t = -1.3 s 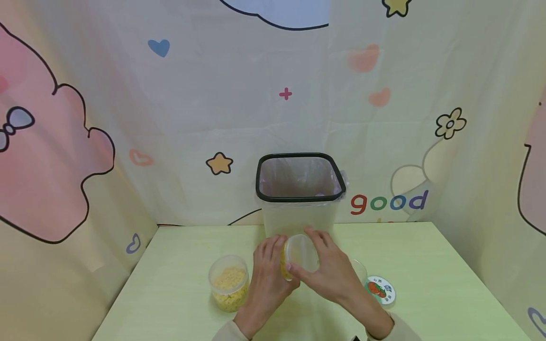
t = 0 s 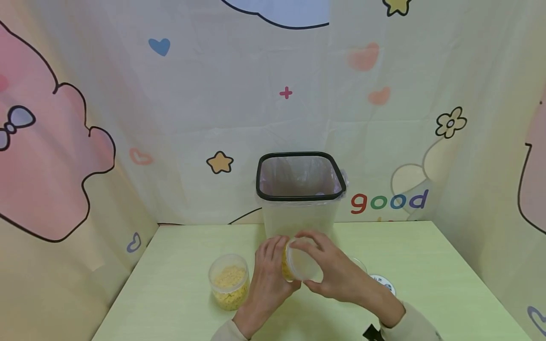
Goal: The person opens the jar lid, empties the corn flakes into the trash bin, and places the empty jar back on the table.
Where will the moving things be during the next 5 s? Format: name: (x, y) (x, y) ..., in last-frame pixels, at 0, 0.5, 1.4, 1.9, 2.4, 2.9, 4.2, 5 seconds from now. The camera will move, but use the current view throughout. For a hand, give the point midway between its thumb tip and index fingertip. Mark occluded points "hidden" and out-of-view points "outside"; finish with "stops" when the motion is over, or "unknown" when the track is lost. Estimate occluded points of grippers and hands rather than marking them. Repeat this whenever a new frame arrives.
right hand: (297, 259) (295, 262) (295, 244) (295, 251) (296, 261) (293, 260) (291, 248) (295, 255)

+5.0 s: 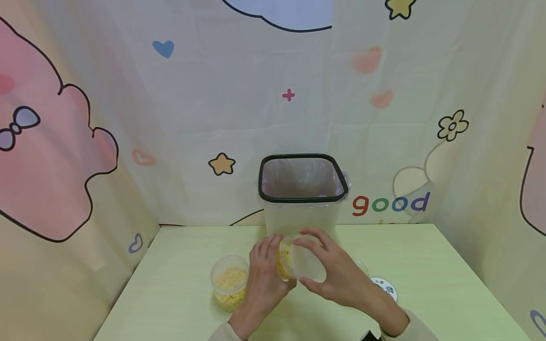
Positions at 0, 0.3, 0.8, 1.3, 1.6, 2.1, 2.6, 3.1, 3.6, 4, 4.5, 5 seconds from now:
clear plastic jar: (282, 258) (281, 256) (276, 250) (271, 247) (270, 247) (270, 247) (270, 248) (271, 249) (269, 248) (268, 247) (268, 245) (268, 239)
translucent round jar lid: (308, 259) (314, 258) (321, 262) (316, 269) (313, 276) (309, 285) (310, 290) (311, 296) stops
left hand: (290, 253) (286, 250) (280, 245) (274, 242) (273, 242) (273, 242) (273, 243) (273, 243) (272, 243) (272, 242) (270, 240) (271, 235)
right hand: (297, 256) (302, 254) (308, 257) (304, 264) (301, 270) (298, 280) (300, 288) (302, 294) (297, 286) (294, 278) (297, 267) (302, 253)

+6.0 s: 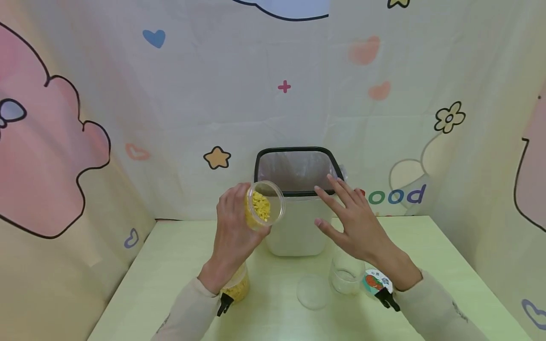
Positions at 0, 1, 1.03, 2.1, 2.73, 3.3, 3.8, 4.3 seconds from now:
clear plastic jar: (260, 206) (257, 178) (257, 177) (258, 164) (260, 160) (263, 156) (266, 153) (266, 148)
left hand: (263, 203) (260, 178) (260, 177) (261, 162) (263, 159) (266, 155) (270, 153) (271, 149)
right hand: (315, 204) (321, 174) (321, 174) (327, 164) (331, 167) stops

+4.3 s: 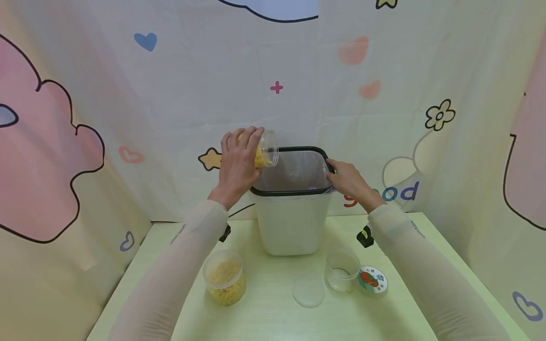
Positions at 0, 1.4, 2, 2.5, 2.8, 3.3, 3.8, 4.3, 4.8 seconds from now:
clear plastic jar: (258, 149) (263, 148) (264, 150) (265, 151) (266, 151) (268, 152) stops
left hand: (264, 150) (272, 150) (272, 153) (274, 154) (275, 153) (276, 154) stops

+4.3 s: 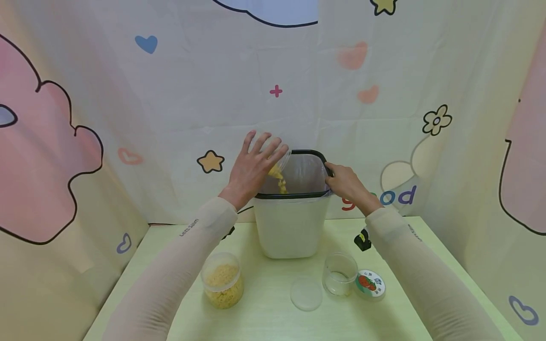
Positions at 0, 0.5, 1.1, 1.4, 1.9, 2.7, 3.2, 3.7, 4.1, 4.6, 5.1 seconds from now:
left hand: (275, 158) (275, 161) (276, 163) (277, 165) (278, 169) (279, 174) (279, 174) (277, 168) stops

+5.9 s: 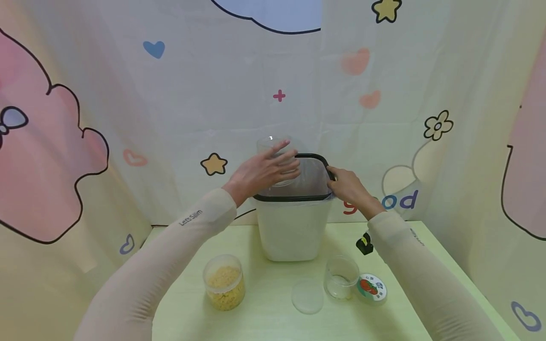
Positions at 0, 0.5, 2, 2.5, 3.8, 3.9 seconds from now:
clear plastic jar: (276, 162) (276, 159) (271, 157) (267, 154) (270, 177) (270, 180)
left hand: (280, 172) (279, 171) (277, 163) (273, 158) (268, 177) (267, 179)

